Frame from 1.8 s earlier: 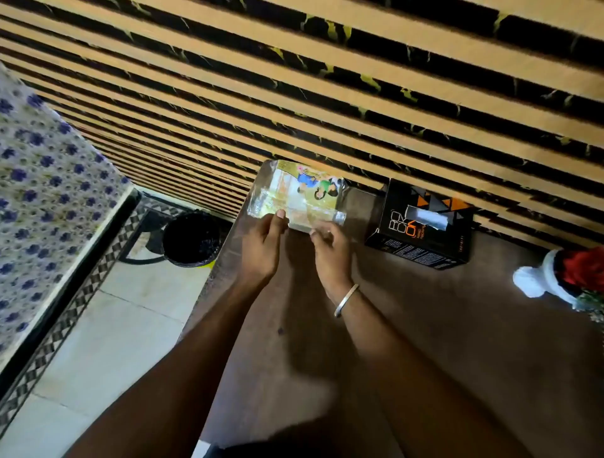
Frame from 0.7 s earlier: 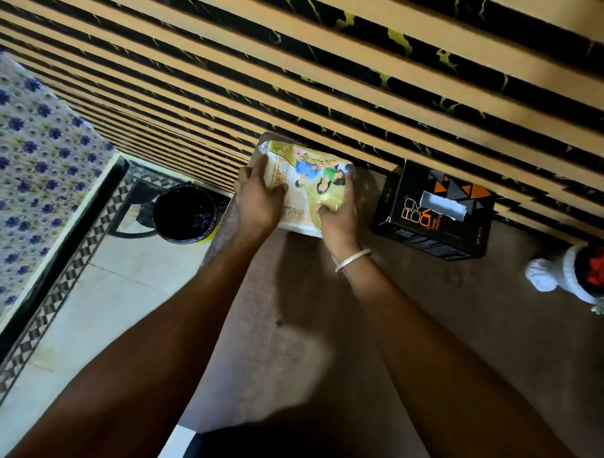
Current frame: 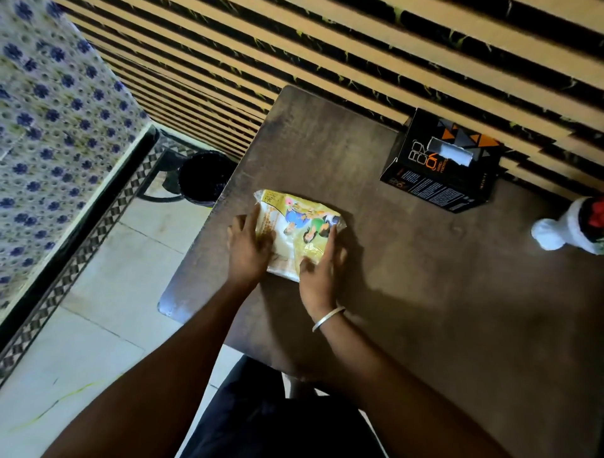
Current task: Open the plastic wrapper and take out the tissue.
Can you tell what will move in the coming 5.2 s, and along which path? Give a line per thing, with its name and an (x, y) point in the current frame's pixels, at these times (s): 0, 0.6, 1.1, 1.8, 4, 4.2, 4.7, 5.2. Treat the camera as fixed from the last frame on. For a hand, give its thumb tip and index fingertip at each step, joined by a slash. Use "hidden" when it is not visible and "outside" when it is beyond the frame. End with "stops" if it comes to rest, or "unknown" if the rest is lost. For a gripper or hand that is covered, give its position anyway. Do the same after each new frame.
clear and yellow plastic wrapper: (296, 233) (288, 232) (292, 219) (283, 227) (287, 231) (285, 236) (299, 232) (292, 220)
stack of white tissues with orange border: (294, 235) (292, 230) (296, 213) (289, 218) (298, 226) (297, 233) (295, 233) (278, 220)
left hand: (272, 234)/(257, 208) (298, 254)/(288, 231) (284, 244)/(281, 235) (248, 276)/(251, 279) (282, 229)/(291, 223) (289, 234)/(294, 224) (286, 240)/(289, 236) (270, 228)/(268, 208)
right hand: (304, 264)/(335, 228) (284, 283)/(305, 221) (283, 269)/(306, 206) (279, 269)/(289, 264) (342, 199)/(348, 203) (336, 209)/(331, 223) (350, 215)/(345, 214) (329, 207)/(342, 207)

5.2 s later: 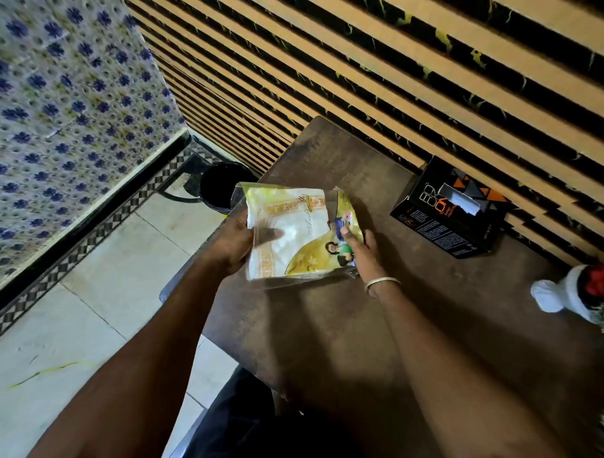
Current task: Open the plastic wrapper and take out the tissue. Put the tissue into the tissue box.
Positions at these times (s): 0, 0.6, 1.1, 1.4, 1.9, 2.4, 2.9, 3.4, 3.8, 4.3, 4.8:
clear and yellow plastic wrapper: (302, 236) (341, 203) (321, 201) (327, 194) stops
stack of white tissues with orange border: (290, 233) (218, 182) (281, 273) (286, 272) (302, 270) (304, 286) (301, 282) (303, 279) (301, 281) stops
left hand: (281, 239)/(283, 221) (213, 198)/(210, 174) (274, 274)/(282, 261) (276, 276)/(285, 259) (276, 275)/(285, 263) (272, 285)/(280, 289) (289, 278)/(280, 262) (279, 268)/(265, 239) (281, 261)/(260, 233) (321, 248)/(305, 219) (428, 218)/(404, 195)
right hand: (338, 230)/(350, 233) (371, 235)/(374, 230) (364, 223)/(381, 229) (314, 285)/(335, 273) (318, 291)/(326, 268) (323, 276)/(308, 263) (315, 290)/(322, 292) (306, 298)/(338, 280) (317, 281)/(358, 273) (343, 247)/(361, 235) (472, 247)/(507, 257)

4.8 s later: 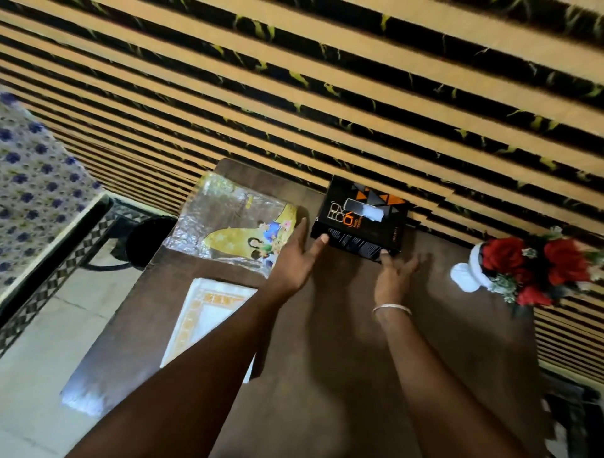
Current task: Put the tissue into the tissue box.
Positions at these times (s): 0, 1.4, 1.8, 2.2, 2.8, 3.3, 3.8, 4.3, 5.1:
black and orange tissue box: (361, 218) (400, 350) (401, 345) (399, 346) (399, 346) (401, 341) (406, 355) (406, 353) (404, 351)
left hand: (328, 236)/(307, 219) (350, 390)/(345, 344) (346, 375)/(352, 339) (340, 372)/(354, 333) (301, 347)/(306, 312) (332, 364)/(325, 376) (361, 387)/(334, 336) (356, 375)/(330, 332) (225, 306)/(177, 295)
right hand: (381, 252)/(415, 252) (422, 406)/(474, 399) (352, 393)/(381, 300) (358, 386)/(373, 298) (348, 349)/(352, 312) (349, 335)/(360, 290) (343, 359)/(364, 289) (354, 382)/(377, 294) (352, 386)/(353, 299)

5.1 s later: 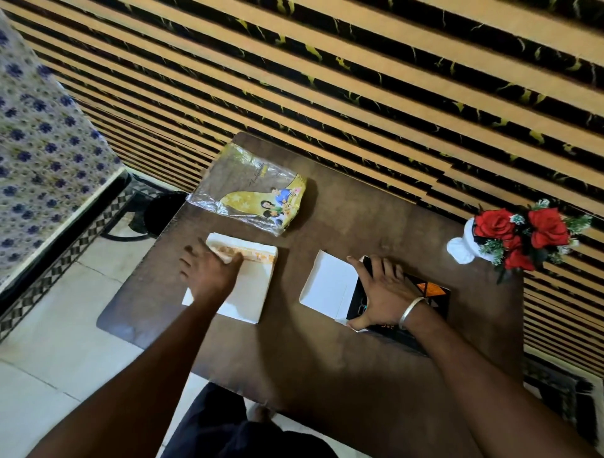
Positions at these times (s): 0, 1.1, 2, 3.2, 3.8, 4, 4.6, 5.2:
stack of white tissues with orange border: (236, 280) (242, 277) (249, 265) (315, 288) (323, 286) (323, 286) (321, 286) (327, 287)
left hand: (240, 256)/(198, 245) (238, 271)/(232, 270) (224, 271)/(237, 268) (284, 283)/(293, 288) (303, 278)/(311, 287) (302, 280)/(311, 289) (301, 280)/(308, 287) (315, 294)/(325, 283)
right hand: (349, 326)/(354, 255) (343, 326)/(347, 254) (342, 327)/(348, 255) (342, 328)/(357, 250) (343, 331)/(349, 255) (343, 332)/(349, 280) (340, 329)/(343, 272) (339, 331)/(343, 268)

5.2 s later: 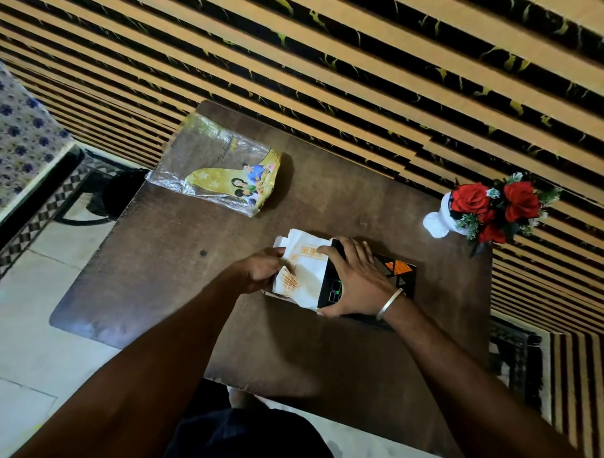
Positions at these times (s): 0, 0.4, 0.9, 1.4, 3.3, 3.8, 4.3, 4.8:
stack of white tissues with orange border: (306, 269) (315, 271) (321, 289) hidden hidden hidden hidden hidden
left hand: (293, 276)/(303, 264) (309, 275)/(323, 266) (331, 280)/(339, 276) (315, 273)/(313, 262) unknown
right hand: (319, 313)/(322, 249) (322, 311)/(328, 245) (322, 311)/(323, 245) (321, 310)/(327, 233) (319, 312)/(325, 235) (320, 311)/(325, 236) (318, 312)/(328, 233) (307, 301)/(325, 236)

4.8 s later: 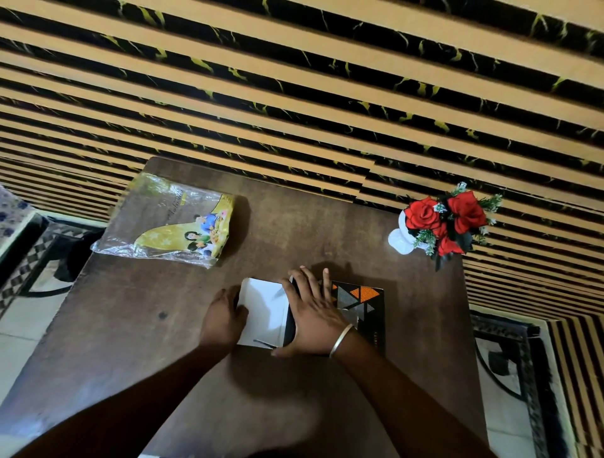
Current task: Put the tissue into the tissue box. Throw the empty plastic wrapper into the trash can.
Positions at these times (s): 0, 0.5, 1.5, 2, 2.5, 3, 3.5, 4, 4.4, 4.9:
black and orange tissue box: (334, 316) (334, 321) (332, 319) (334, 319) (335, 321) (332, 293) (324, 217) (325, 202) (324, 201) (320, 197)
left hand: (243, 306)/(239, 284) (245, 294)/(247, 290) (282, 303)/(278, 287) (304, 305)/(289, 286) (298, 314)/(271, 292) (293, 293)/(289, 277) (291, 210)/(290, 201) (294, 193)/(294, 185) (295, 192)/(292, 182) (192, 175)/(163, 152)
right hand: (272, 351)/(284, 278) (276, 346)/(286, 305) (373, 302)/(380, 297) (372, 299)/(381, 294) (386, 315)/(388, 311) (368, 298)/(374, 293) (355, 220)/(357, 216) (355, 208)/(360, 205) (354, 205)/(360, 202) (239, 219)/(255, 182)

